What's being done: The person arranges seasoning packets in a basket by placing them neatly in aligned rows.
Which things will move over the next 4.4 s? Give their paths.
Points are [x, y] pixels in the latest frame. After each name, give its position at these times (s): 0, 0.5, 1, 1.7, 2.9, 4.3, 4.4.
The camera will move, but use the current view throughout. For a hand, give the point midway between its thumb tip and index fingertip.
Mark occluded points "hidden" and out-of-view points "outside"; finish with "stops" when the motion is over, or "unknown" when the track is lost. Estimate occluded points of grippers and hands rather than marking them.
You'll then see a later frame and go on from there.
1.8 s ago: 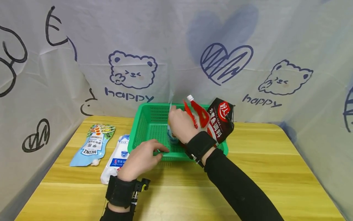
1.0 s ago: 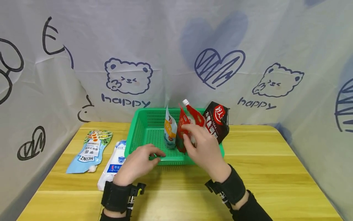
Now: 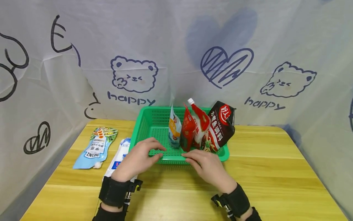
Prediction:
white and blue salt pouch: [119, 160] [119, 160] [119, 160] [126, 164] [108, 153] [164, 160] [169, 161]
left hand: [163, 150] [131, 132] [123, 142] [125, 148] [106, 133] [166, 136] [171, 139]
right hand: [182, 156] [182, 156] [182, 156] [182, 155] [182, 155] [191, 141] [194, 139]

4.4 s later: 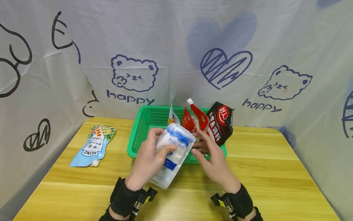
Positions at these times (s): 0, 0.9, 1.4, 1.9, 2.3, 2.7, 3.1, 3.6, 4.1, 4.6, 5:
white and blue salt pouch: [172, 155] [179, 164] [178, 161] [177, 156] [176, 157] [175, 165] [176, 163] [178, 149] [177, 151] [178, 153] [181, 161]
left hand: [170, 138] [181, 149] [179, 146] [172, 149] [172, 150] [174, 157] [174, 155] [164, 132] [169, 141] [169, 144] [174, 152]
right hand: [192, 139] [190, 144] [191, 143] [194, 141] [193, 141] [185, 155] [186, 154] [194, 145] [191, 147] [189, 150] [182, 157]

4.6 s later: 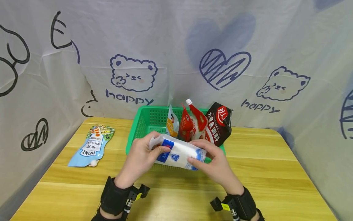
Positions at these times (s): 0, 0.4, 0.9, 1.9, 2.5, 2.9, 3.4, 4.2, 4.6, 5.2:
white and blue salt pouch: [176, 153] [179, 161] [177, 164] [172, 161] [171, 162] [167, 151] [155, 133] [158, 131] stops
left hand: [168, 144] [173, 152] [174, 154] [164, 147] [164, 146] [160, 134] [152, 118] [157, 120] [161, 120] [161, 118]
right hand: [187, 150] [181, 157] [178, 160] [178, 163] [175, 162] [179, 156] stops

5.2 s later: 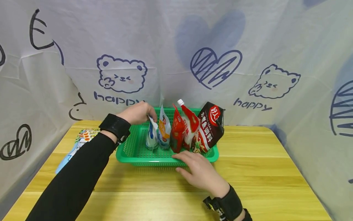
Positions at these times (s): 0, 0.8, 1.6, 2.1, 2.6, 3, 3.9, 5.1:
light blue Heinz salad dressing pouch: [78, 145] [78, 145] [78, 145] [85, 148] [85, 149] [87, 150] [89, 136] [133, 136]
left hand: [152, 120] [146, 108] [92, 121] [83, 141] [86, 144] [86, 144] [85, 124] [132, 125]
right hand: [173, 160] [171, 158] [172, 158] [173, 158] [173, 158] [173, 158] [173, 158] [175, 150]

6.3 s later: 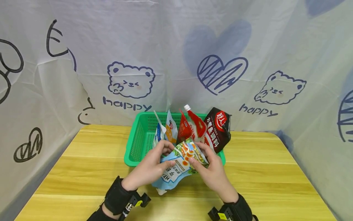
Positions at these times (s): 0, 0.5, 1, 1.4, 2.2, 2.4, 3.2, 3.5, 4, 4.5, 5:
light blue Heinz salad dressing pouch: [178, 165] [179, 163] [178, 160] [177, 160] [173, 172] [174, 170] [177, 160] [174, 159] [171, 166] [169, 172] [167, 175]
left hand: [175, 153] [173, 154] [168, 155] [166, 155] [167, 162] [167, 161] [165, 148] [164, 146] [163, 153] [166, 156] [164, 159]
right hand: [190, 149] [194, 148] [198, 145] [197, 145] [184, 161] [185, 161] [194, 153] [191, 154] [179, 164] [175, 173] [171, 175]

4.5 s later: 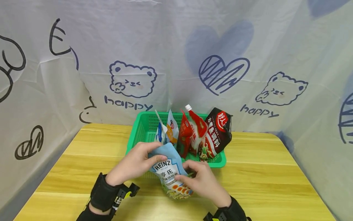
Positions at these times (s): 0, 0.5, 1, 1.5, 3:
light blue Heinz salad dressing pouch: [170, 172] [168, 175] [156, 163] [141, 146] [147, 136]
left hand: [167, 156] [165, 158] [148, 146] [136, 129] [144, 121]
right hand: [175, 172] [172, 174] [182, 156] [179, 163] [180, 162]

